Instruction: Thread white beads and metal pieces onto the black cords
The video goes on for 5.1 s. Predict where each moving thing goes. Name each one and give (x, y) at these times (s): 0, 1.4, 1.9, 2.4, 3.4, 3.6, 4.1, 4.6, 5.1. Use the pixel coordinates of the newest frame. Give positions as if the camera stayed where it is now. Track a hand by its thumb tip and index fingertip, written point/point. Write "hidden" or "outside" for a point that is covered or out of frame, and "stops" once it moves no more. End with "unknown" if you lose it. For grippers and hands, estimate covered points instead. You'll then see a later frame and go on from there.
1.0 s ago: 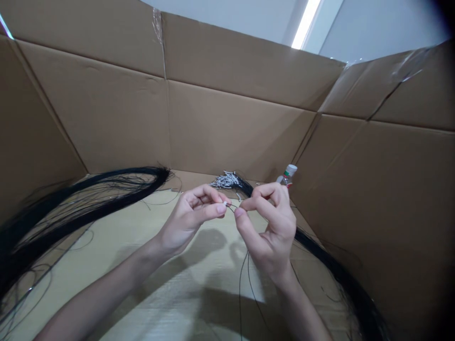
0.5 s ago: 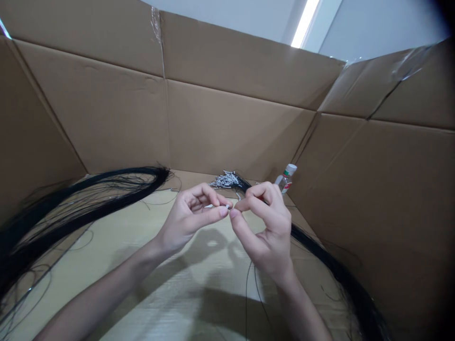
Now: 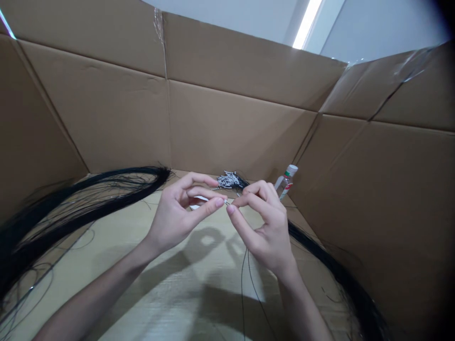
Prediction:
thin black cord: (247, 250) (236, 243) (243, 247) (274, 252) (281, 250) (276, 260) (271, 276) (273, 280) (274, 282)
small white bead: (227, 201) (236, 235) (244, 240) (275, 244) hidden hidden hidden hidden hidden
small white bead: hidden hidden hidden hidden hidden (220, 186) (233, 201) stops
right hand: (233, 205)/(234, 214) (229, 189)/(228, 195) (236, 193)/(233, 197) (263, 188)/(258, 190) (265, 189)/(264, 198) (257, 195)/(257, 205) (250, 208)/(249, 217) stops

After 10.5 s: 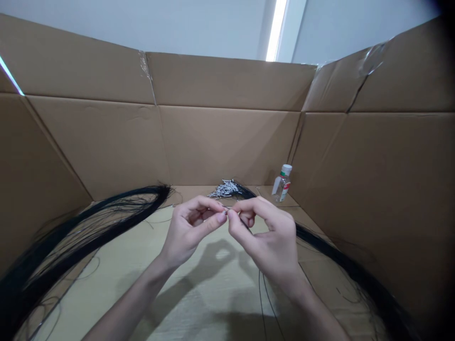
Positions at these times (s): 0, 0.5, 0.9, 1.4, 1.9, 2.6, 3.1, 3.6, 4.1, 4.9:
thin black cord: (261, 277) (255, 268) (248, 260) (243, 271) (240, 272) (248, 274) (241, 274) (240, 266) (234, 262) (235, 250)
small white bead: hidden hidden hidden (243, 263) (240, 265) (248, 266) (240, 267) (240, 259) (233, 255) (234, 241)
small white bead: (225, 211) (225, 206) (223, 208) (227, 210) (226, 213) (228, 214) (226, 211) (224, 209) (228, 220) (234, 237)
left hand: (226, 214)/(223, 213) (224, 210)/(223, 207) (223, 209)/(221, 207) (225, 212)/(223, 212) (227, 212)/(221, 211) (226, 213)/(224, 214) (227, 210)/(222, 211) (220, 206)/(212, 195) (214, 202)/(190, 202) (208, 190)/(192, 185)
right hand: (233, 212)/(233, 221) (231, 207)/(231, 216) (235, 207)/(233, 217) (236, 215)/(239, 227) (235, 215)/(237, 228) (238, 212)/(241, 226) (231, 214)/(235, 227) (224, 212)/(228, 221) (219, 210)/(219, 217) (220, 202)/(220, 206)

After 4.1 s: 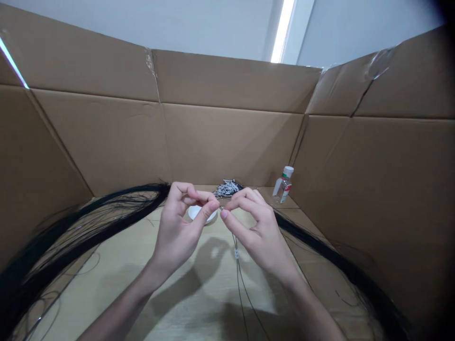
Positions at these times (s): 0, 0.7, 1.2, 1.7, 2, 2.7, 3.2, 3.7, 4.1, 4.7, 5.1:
thin black cord: (237, 261) (239, 250) (243, 252) (248, 253) (254, 257) (254, 266) (256, 270) (254, 268) (254, 268) (251, 266) (244, 256)
small white bead: (237, 255) (238, 241) (242, 244) (248, 245) hidden hidden hidden hidden hidden hidden hidden
small white bead: (232, 220) (237, 237) (242, 239) (248, 239) hidden hidden hidden hidden hidden hidden hidden
small white bead: hidden hidden hidden hidden (218, 192) (224, 211) (225, 211) (224, 209) (225, 210) (224, 207) (223, 206)
left hand: (219, 201)/(194, 201) (213, 189)/(196, 184) unknown
right hand: (223, 210)/(223, 217) (224, 202)/(224, 206) (230, 208)/(229, 213) (238, 202)/(238, 208) (242, 203)/(243, 213) (232, 214)/(234, 223) (233, 215)/(233, 226) (232, 214)/(235, 225) (232, 213)/(236, 225) (231, 210)/(233, 223) (227, 206)/(225, 211)

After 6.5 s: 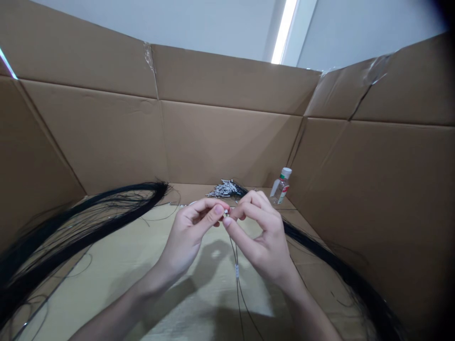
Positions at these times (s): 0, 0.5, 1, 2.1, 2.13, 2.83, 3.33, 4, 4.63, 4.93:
thin black cord: (237, 278) (237, 276) (237, 275) (228, 261) (228, 261) (235, 260) (234, 260) (242, 258) (251, 265) (252, 266)
small white bead: (225, 213) (224, 211) (225, 211) (225, 248) (226, 248) (235, 245) (233, 249) (242, 244) hidden hidden
left hand: (227, 206)/(230, 211) (228, 205)/(230, 211) (227, 205)/(229, 211) (213, 195)/(215, 201) (213, 195)/(216, 202) (210, 195)/(211, 198) unknown
right hand: (229, 217)/(232, 230) (228, 216)/(231, 228) (228, 213)/(233, 228) (216, 215)/(217, 214) (215, 215)/(215, 211) (223, 202)/(221, 208) (220, 205)/(219, 211) (232, 200)/(230, 207) (236, 205)/(236, 215) (235, 206)/(235, 218)

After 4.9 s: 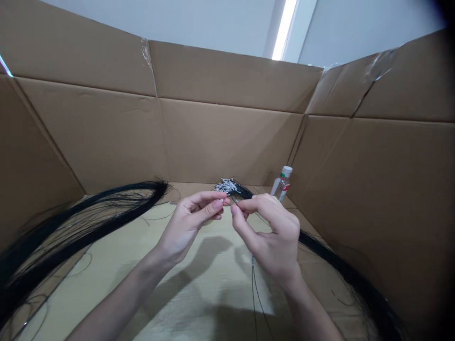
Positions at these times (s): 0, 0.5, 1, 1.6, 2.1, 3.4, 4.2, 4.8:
left hand: (226, 202)/(224, 196) (228, 206)/(225, 203) (228, 207)/(224, 204) (229, 207)/(228, 204) (228, 207)/(227, 204) (228, 207)/(226, 203) (227, 208)/(221, 205) (225, 206)/(220, 204)

